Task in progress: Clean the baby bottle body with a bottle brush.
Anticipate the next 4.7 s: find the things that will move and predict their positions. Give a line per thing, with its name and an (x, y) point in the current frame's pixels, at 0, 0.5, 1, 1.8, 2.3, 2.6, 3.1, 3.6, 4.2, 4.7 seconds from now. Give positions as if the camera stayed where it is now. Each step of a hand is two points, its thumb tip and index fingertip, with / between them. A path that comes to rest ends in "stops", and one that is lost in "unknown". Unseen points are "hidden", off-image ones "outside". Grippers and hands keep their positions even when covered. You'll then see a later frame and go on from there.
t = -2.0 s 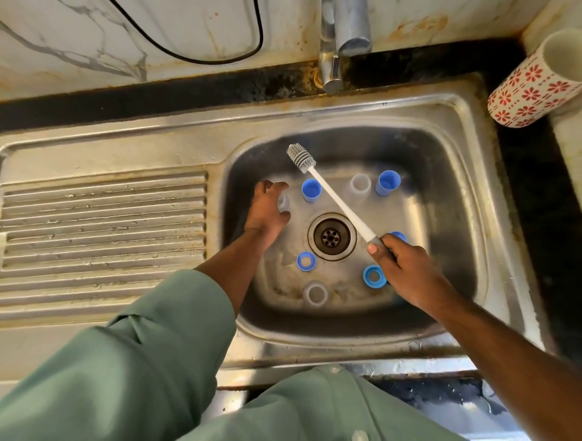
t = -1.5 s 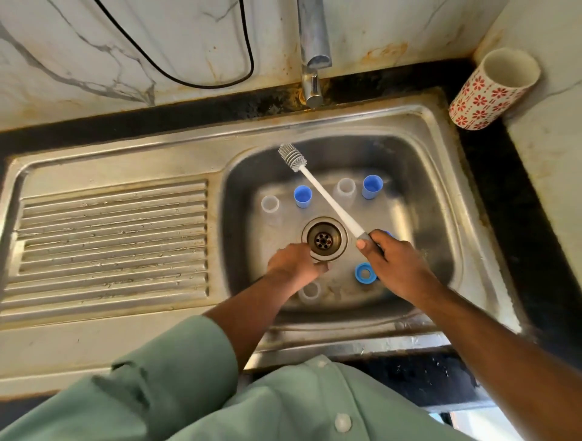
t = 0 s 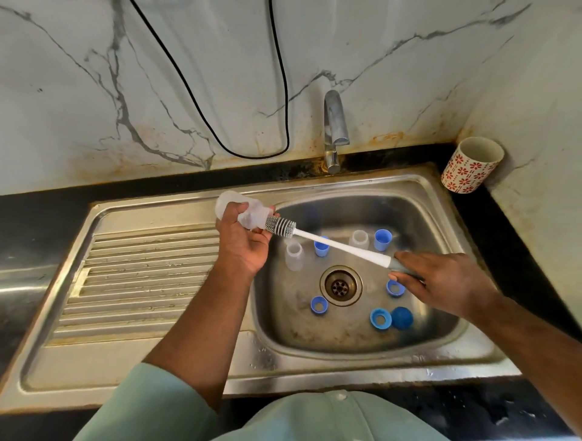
white bottle brush with grey handle: (342, 246) (333, 230) (323, 238) (305, 240) (321, 229) (321, 242) (325, 238) (311, 239) (319, 237) (325, 249)
clear baby bottle with cartoon print: (244, 210) (261, 210) (250, 205) (249, 202) (260, 202) (261, 203) (267, 211) (252, 198) (266, 196) (258, 218)
left hand: (252, 203)/(244, 205) (259, 192)/(266, 198) (254, 195)/(262, 193) (247, 188)/(257, 188) (263, 192)/(262, 184) (245, 177)/(272, 190) (252, 195)/(263, 196) (224, 170)/(247, 172) (221, 158)/(260, 170) (229, 175)/(261, 190)
right hand: (396, 272)/(399, 254) (381, 240)/(388, 228) (374, 269)/(374, 252) (332, 282)/(342, 274) (360, 247)/(370, 256) (366, 264)/(381, 280) (356, 256)/(371, 258) (344, 266)/(366, 280) (345, 256)/(361, 283) (381, 265)/(388, 264)

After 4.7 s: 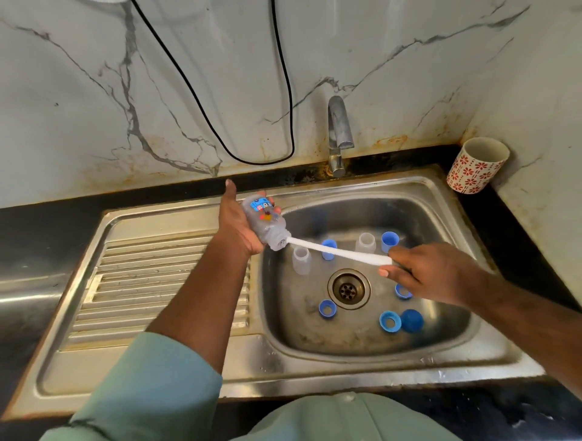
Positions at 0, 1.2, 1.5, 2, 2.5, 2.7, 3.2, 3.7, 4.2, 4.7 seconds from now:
white bottle brush with grey handle: (332, 251) (323, 225) (321, 244) (307, 245) (302, 215) (307, 218) (302, 234) (304, 236) (318, 232) (324, 239)
clear baby bottle with cartoon print: (266, 222) (251, 215) (249, 218) (237, 190) (232, 197) (239, 206) (237, 188) (249, 189) (265, 199) (268, 202)
left hand: (237, 180)/(267, 195) (232, 182)/(255, 201) (226, 185)/(252, 200) (192, 178)/(226, 177) (198, 169)/(213, 175) (224, 167)/(229, 182) (189, 162)/(239, 165) (230, 159)/(256, 169) (243, 169)/(271, 179) (242, 173)/(273, 179)
right hand: (388, 266)/(396, 265) (382, 227)/(400, 213) (366, 259)/(370, 267) (337, 275)/(340, 299) (357, 225)/(362, 214) (366, 215)/(375, 214) (342, 257)/(357, 279) (333, 252)/(342, 285) (355, 256)/(371, 274) (361, 258)/(377, 280)

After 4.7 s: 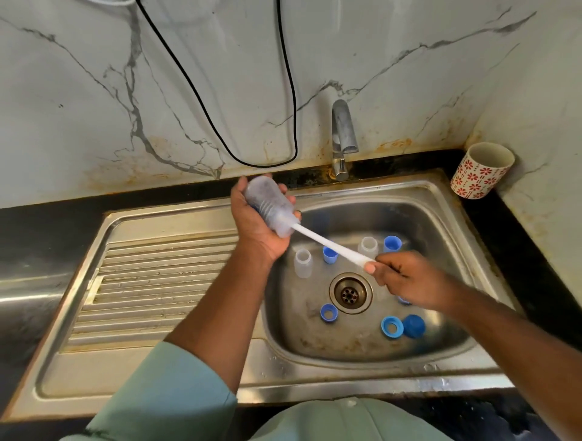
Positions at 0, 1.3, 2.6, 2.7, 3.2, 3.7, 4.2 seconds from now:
white bottle brush with grey handle: (327, 244) (338, 229) (323, 240) (332, 233) (310, 240) (317, 242) (308, 249)
clear baby bottle with cartoon print: (271, 206) (285, 201) (273, 199) (284, 201) (266, 198) (265, 204) (259, 209)
left hand: (245, 176)/(276, 183) (265, 170)/(266, 181) (268, 164)/(265, 177) (275, 169)/(280, 181) (251, 174)/(264, 182) (250, 180)/(263, 186) (244, 192)/(257, 194)
right hand: (364, 263)/(380, 286) (366, 240)/(385, 259) (362, 266)/(381, 281) (369, 261)/(382, 280) (348, 269)/(364, 290) (350, 268)/(363, 292) (345, 278)/(365, 290)

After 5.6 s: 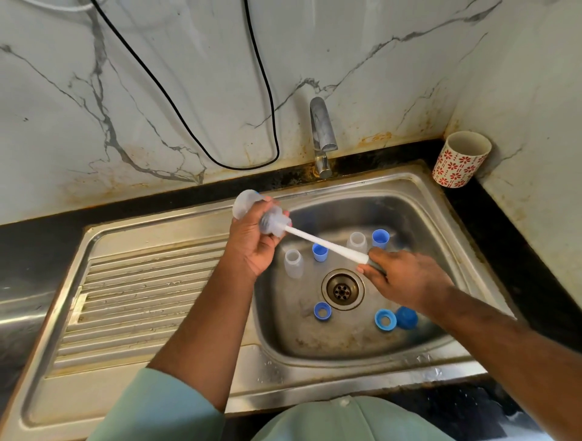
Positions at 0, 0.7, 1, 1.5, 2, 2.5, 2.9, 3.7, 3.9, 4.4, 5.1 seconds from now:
white bottle brush with grey handle: (327, 245) (307, 256) (303, 254) (317, 254) (318, 244) (285, 254) (296, 248) (303, 238) (303, 251) (287, 222) (283, 220)
clear baby bottle with cartoon print: (260, 213) (244, 216) (240, 210) (248, 210) (230, 218) (198, 228) (211, 227) (220, 219) (221, 210) (210, 198) (211, 190)
left hand: (275, 202)/(267, 203) (260, 191)/(241, 201) (258, 191)/(235, 198) (251, 181)/(239, 197) (225, 184)/(222, 206) (186, 201)/(199, 214) (193, 199)/(207, 216) (197, 195)/(217, 205) (200, 187)/(224, 197) (190, 175)/(212, 186) (198, 165)/(206, 177)
right hand: (360, 262)/(374, 262) (340, 279)/(359, 294) (334, 277)/(339, 295) (350, 279)/(335, 269) (365, 265)/(354, 233) (333, 282)/(344, 260) (348, 264)/(363, 258) (341, 264)/(357, 259) (337, 264)/(341, 290) (321, 249)/(334, 240) (315, 249)/(328, 244)

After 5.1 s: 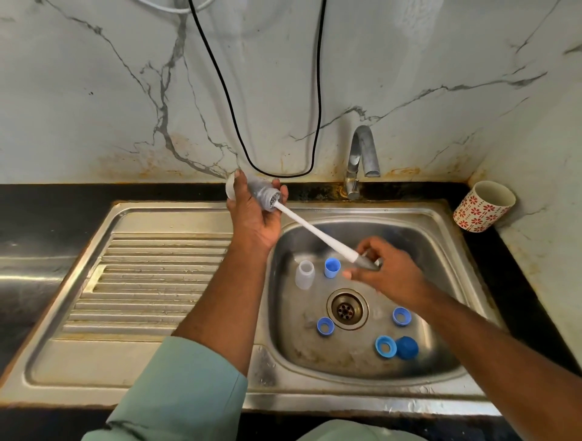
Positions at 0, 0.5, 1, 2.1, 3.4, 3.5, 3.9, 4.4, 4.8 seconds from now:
white bottle brush with grey handle: (316, 232) (326, 241) (339, 220) (339, 247) (326, 249) (333, 235) (331, 242) (324, 247) (320, 250)
clear baby bottle with cartoon print: (254, 191) (253, 194) (265, 197) (266, 196) (235, 194) (241, 193) (241, 195) (243, 200) (239, 203)
left hand: (250, 167)/(250, 178) (271, 188)/(257, 179) (263, 171)/(275, 185) (266, 174)/(267, 187) (260, 179)/(233, 189) (260, 178)/(232, 190) (255, 180)/(242, 189) (251, 187)/(248, 193) (233, 184)/(235, 203)
right hand: (343, 265)/(355, 262) (353, 248)/(365, 266) (376, 238)/(377, 227) (359, 258)/(365, 282) (359, 280)/(347, 253) (361, 271)/(350, 241) (368, 278)/(350, 254) (358, 283)/(341, 268) (352, 282)/(333, 262)

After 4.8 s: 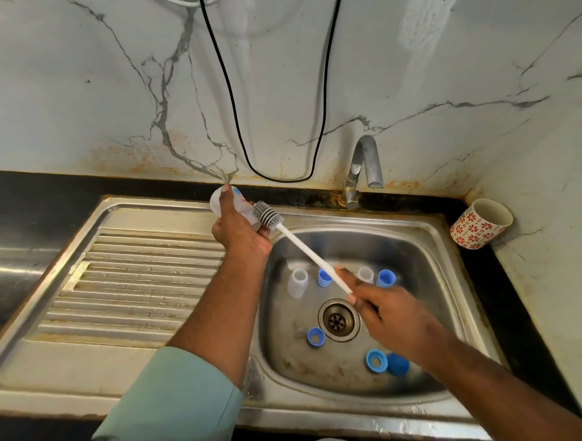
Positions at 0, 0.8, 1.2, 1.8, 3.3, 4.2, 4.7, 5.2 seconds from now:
white bottle brush with grey handle: (318, 260) (326, 270) (330, 268) (324, 263) (352, 249) (324, 268) (326, 271) (325, 273)
clear baby bottle with cartoon print: (236, 206) (244, 211) (244, 218) (236, 210) (237, 199) (235, 202) (240, 212) (241, 215)
left hand: (231, 186)/(232, 206) (227, 196)/(246, 205) (236, 199)/(246, 210) (229, 192)/(248, 200) (244, 188)/(242, 191) (245, 190)/(246, 195) (247, 199)/(246, 206) (244, 198)/(253, 204)
right hand: (349, 295)/(331, 274) (356, 299)/(345, 289) (362, 301)/(360, 280) (354, 292)/(352, 300) (369, 286)/(363, 298) (355, 298)/(363, 317) (354, 298)/(360, 320) (358, 301)/(369, 323)

